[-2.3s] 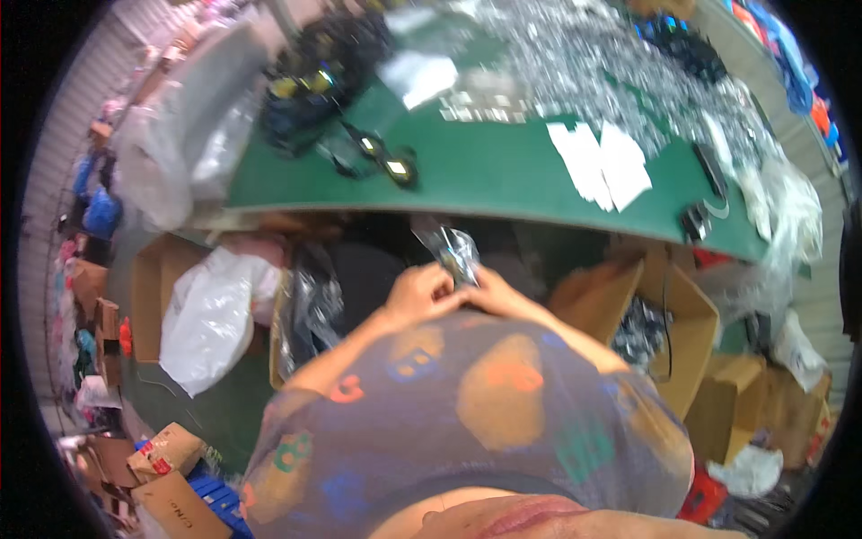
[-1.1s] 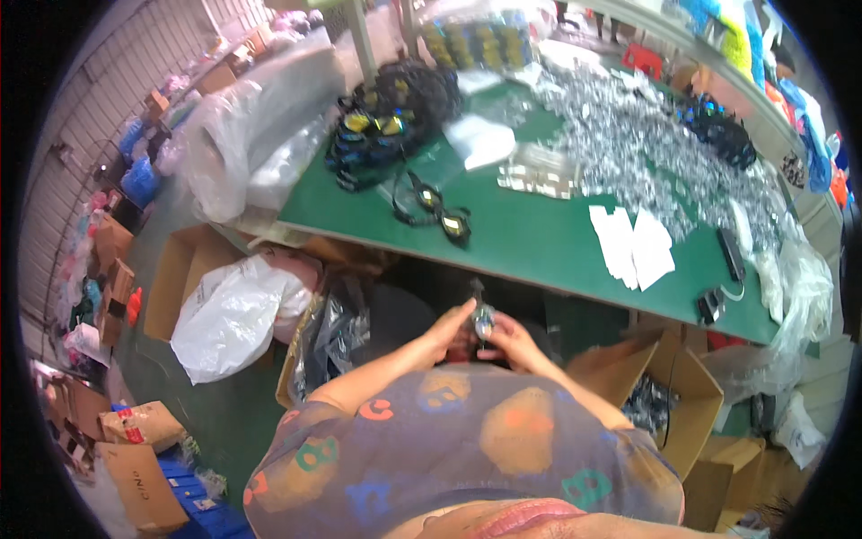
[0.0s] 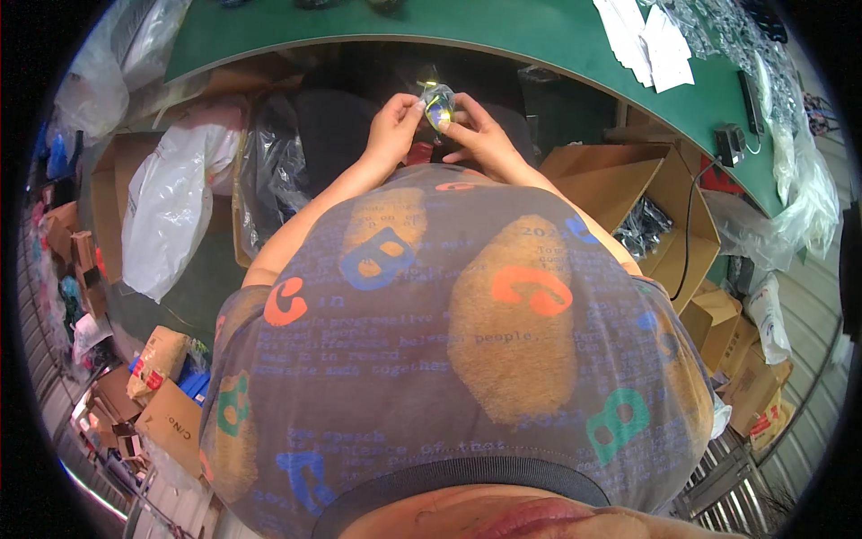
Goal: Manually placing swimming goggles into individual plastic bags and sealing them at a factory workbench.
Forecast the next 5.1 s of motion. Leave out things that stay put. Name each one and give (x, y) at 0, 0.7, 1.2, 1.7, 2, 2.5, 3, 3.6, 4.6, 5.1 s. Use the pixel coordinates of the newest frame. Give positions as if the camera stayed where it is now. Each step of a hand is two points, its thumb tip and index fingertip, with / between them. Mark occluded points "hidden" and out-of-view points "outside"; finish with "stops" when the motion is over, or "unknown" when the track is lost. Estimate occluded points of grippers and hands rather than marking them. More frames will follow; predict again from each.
black swimming goggles with mirrored lenses: (438, 110) (446, 117) (443, 122) (450, 126) (460, 153) (460, 153) (473, 161) (468, 153) (491, 158) (497, 158)
clear plastic zip bag: (434, 100) (439, 108) (443, 120) (452, 127) (460, 154) (459, 152) (474, 152) (468, 146) (496, 147) (500, 141)
left hand: (419, 107)/(423, 107) (427, 114)/(427, 110) (447, 141)/(428, 140) (439, 146)/(419, 147) (446, 164)/(417, 154) (454, 130)/(453, 120) (472, 153)/(477, 148) (464, 126)/(470, 118) (490, 133)/(489, 130) (484, 158)/(463, 148)
right hand: (442, 127)/(446, 103) (449, 119)/(449, 107) (451, 123)/(456, 118) (473, 127)/(460, 112) (460, 103)/(441, 122) (472, 111)/(446, 141) (478, 109)/(450, 134) (483, 108)/(450, 130) (516, 134)/(517, 127) (534, 122)/(521, 117)

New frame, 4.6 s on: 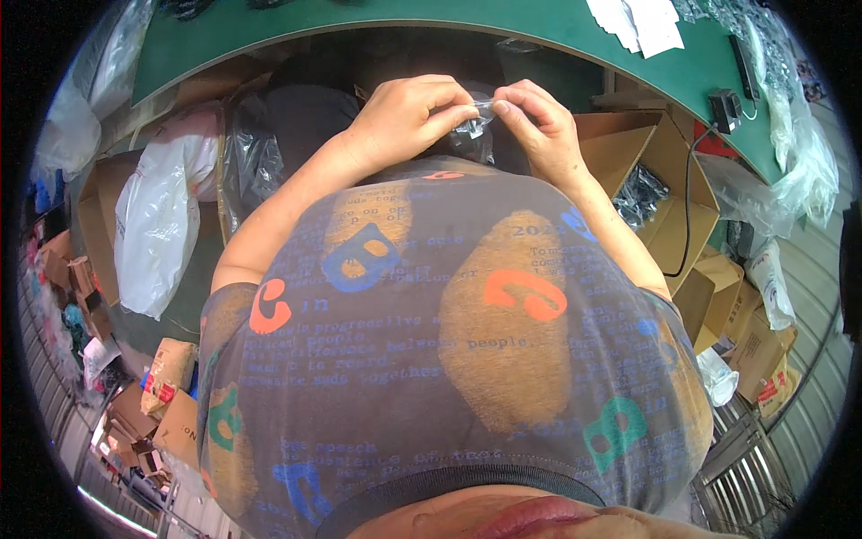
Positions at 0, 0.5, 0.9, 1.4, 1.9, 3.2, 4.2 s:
clear plastic zip bag: (474, 127) (478, 121) (472, 114) (474, 112) (473, 112) (469, 115) (460, 112)
left hand: (466, 113)/(465, 109) (462, 140)/(438, 131) (466, 133)/(468, 55) (468, 129)/(462, 42) (467, 128)/(459, 42) (470, 128)/(459, 41) (474, 125)/(465, 39)
right hand: (494, 112)/(495, 104) (513, 97)/(499, 93) (516, 94)/(502, 89) (510, 99)/(501, 97) (505, 100)/(498, 100) (488, 100)/(482, 99) (476, 107)/(477, 99)

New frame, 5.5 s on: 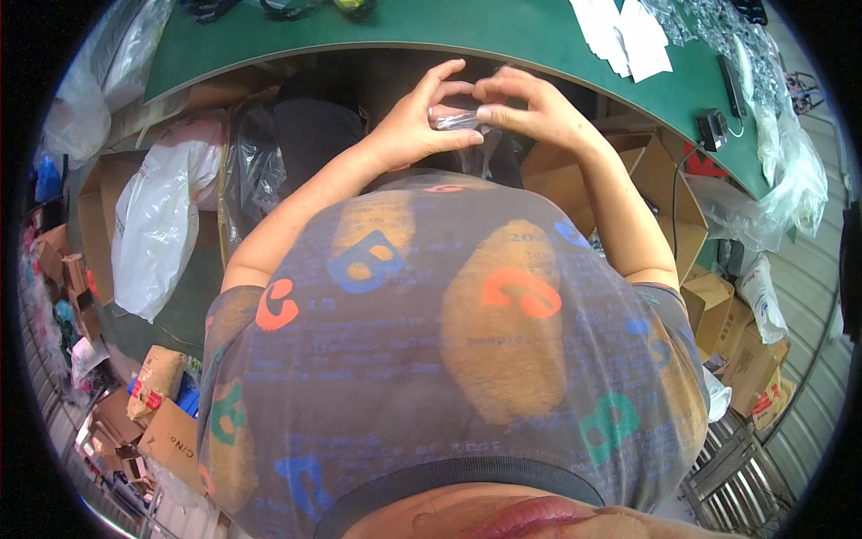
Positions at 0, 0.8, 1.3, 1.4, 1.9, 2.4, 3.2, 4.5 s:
black swimming goggles with mirrored lenses: (473, 155) (571, 137) (679, 310) hidden hidden hidden hidden hidden
clear plastic zip bag: (463, 128) (575, 130) (681, 305) hidden hidden hidden hidden hidden
black swimming goggles with mirrored lenses: hidden outside outside outside outside outside (332, 23) (345, 66)
left hand: (475, 140)/(462, 66) (402, 99)/(395, 96) (252, 5)/outside (264, 12)/(266, 0) (260, 11)/(263, 3) (259, 17)/(255, 1) outside (327, 53)/(363, 41)
right hand: (485, 116)/(480, 100) (626, 114)/(625, 102) (743, 282)/(750, 272) (744, 241)/(752, 223) (154, 276)/(148, 250) (272, 47)/(274, 32) outside outside

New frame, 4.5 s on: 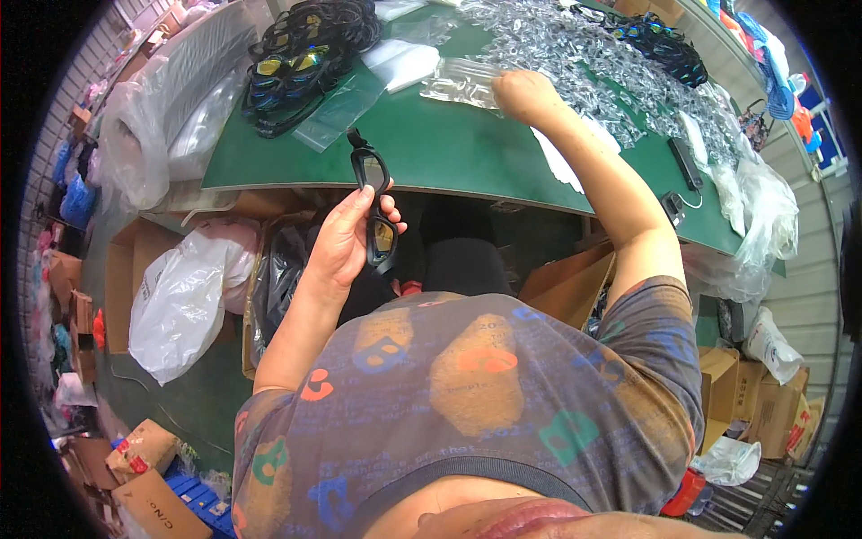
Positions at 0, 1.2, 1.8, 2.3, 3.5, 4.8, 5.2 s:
black swimming goggles with mirrored lenses: (376, 202) (377, 179) (409, 197) (431, 202) (443, 216) (409, 221) (429, 230)
clear protective lens film: hidden (375, 174) (410, 182) (432, 193) (443, 202) hidden hidden
small clear accessory packet: hidden hidden hidden (501, 151) (444, 225) (406, 234) (426, 238)
left hand: (364, 190)/(388, 184) (376, 175)/(379, 160) (406, 190)/(420, 190) (431, 192)/(443, 193) (451, 226)/(459, 205) (406, 242)/(404, 198) (424, 244)/(426, 198)
right hand: (504, 94)/(506, 93) (396, 208)/(408, 205) (536, 101)/(539, 102) (529, 154)/(515, 155) (452, 216)/(463, 218) (528, 213)/(529, 203) (579, 216)/(594, 207)

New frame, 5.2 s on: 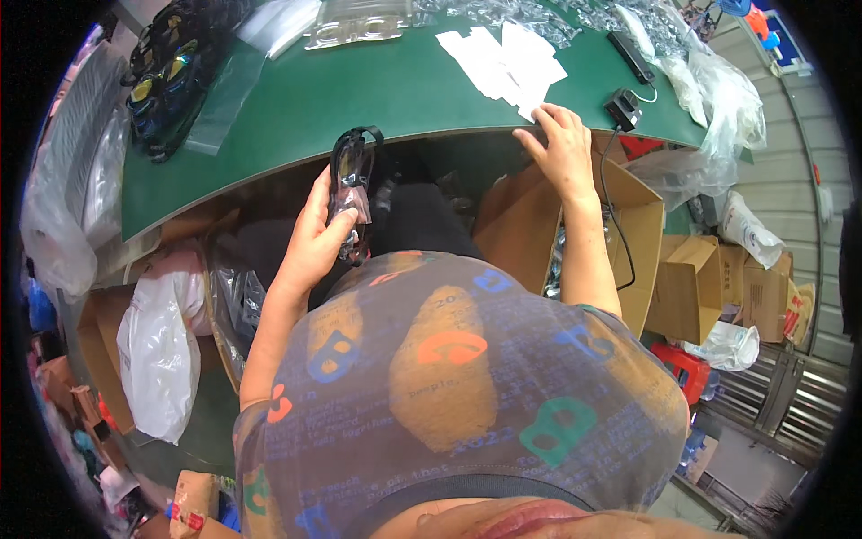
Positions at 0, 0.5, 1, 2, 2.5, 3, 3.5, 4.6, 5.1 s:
black swimming goggles with mirrored lenses: (353, 195) (371, 220) (352, 195) (279, 197) (326, 173) (320, 207) (318, 249) (337, 205) (391, 180)
clear plastic zip bag: (226, 100) (226, 100) (226, 100) (226, 100) (226, 100) (226, 100) (226, 100) (226, 100) (244, 151)
white paper insert strip: (531, 97) (368, 172) (347, 177) (275, 172) (325, 175) (319, 204) (319, 260) hidden hidden
left hand: (352, 212)/(339, 160) (377, 203)/(382, 173) (343, 194)/(359, 166) (283, 194)/(284, 154) (325, 184)/(331, 145) (318, 221)/(331, 193) (300, 218)/(327, 214) (347, 223)/(339, 185) (216, 204)/(216, 187)
right hand: (522, 131)/(538, 118) (407, 207)/(403, 198) (371, 229)/(368, 219) (413, 115)/(389, 123) (304, 107)/(322, 91) (320, 106)/(302, 113) (343, 201)/(305, 197) (350, 248)/(344, 232) (385, 223)/(385, 205)

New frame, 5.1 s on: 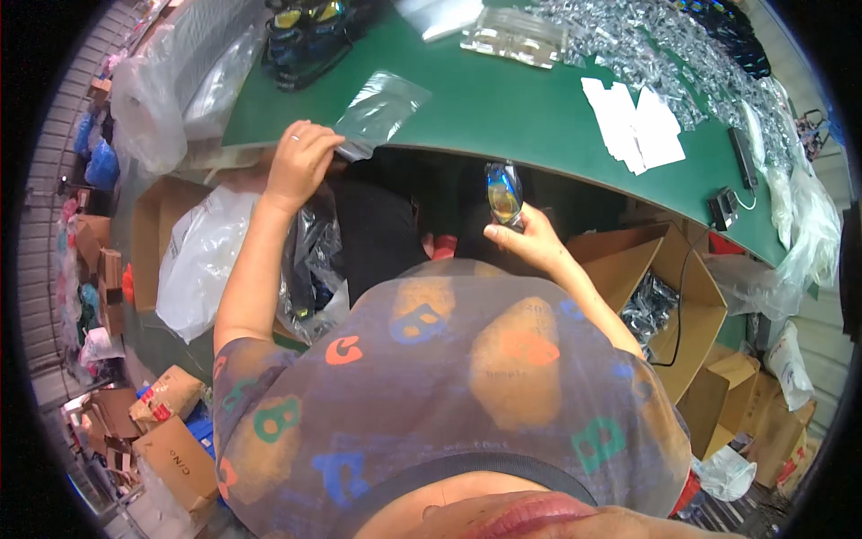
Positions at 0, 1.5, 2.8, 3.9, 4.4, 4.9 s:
black swimming goggles with mirrored lenses: (504, 197) (490, 193) (469, 214) (451, 229) (455, 226) (465, 217)
clear plastic zip bag: (379, 115) (443, 213) (450, 201) (439, 214) (432, 186) (434, 197)
left hand: (333, 150)/(340, 135) (409, 195)/(415, 195) (446, 208)/(454, 209) (430, 201)/(427, 201) (439, 214)/(436, 213) (434, 214)/(436, 215)
right hand: (485, 234)/(489, 217) (473, 226)/(478, 197) (464, 237)/(467, 211) (465, 254)/(483, 238) (460, 245)/(476, 234) (466, 203)/(448, 224)

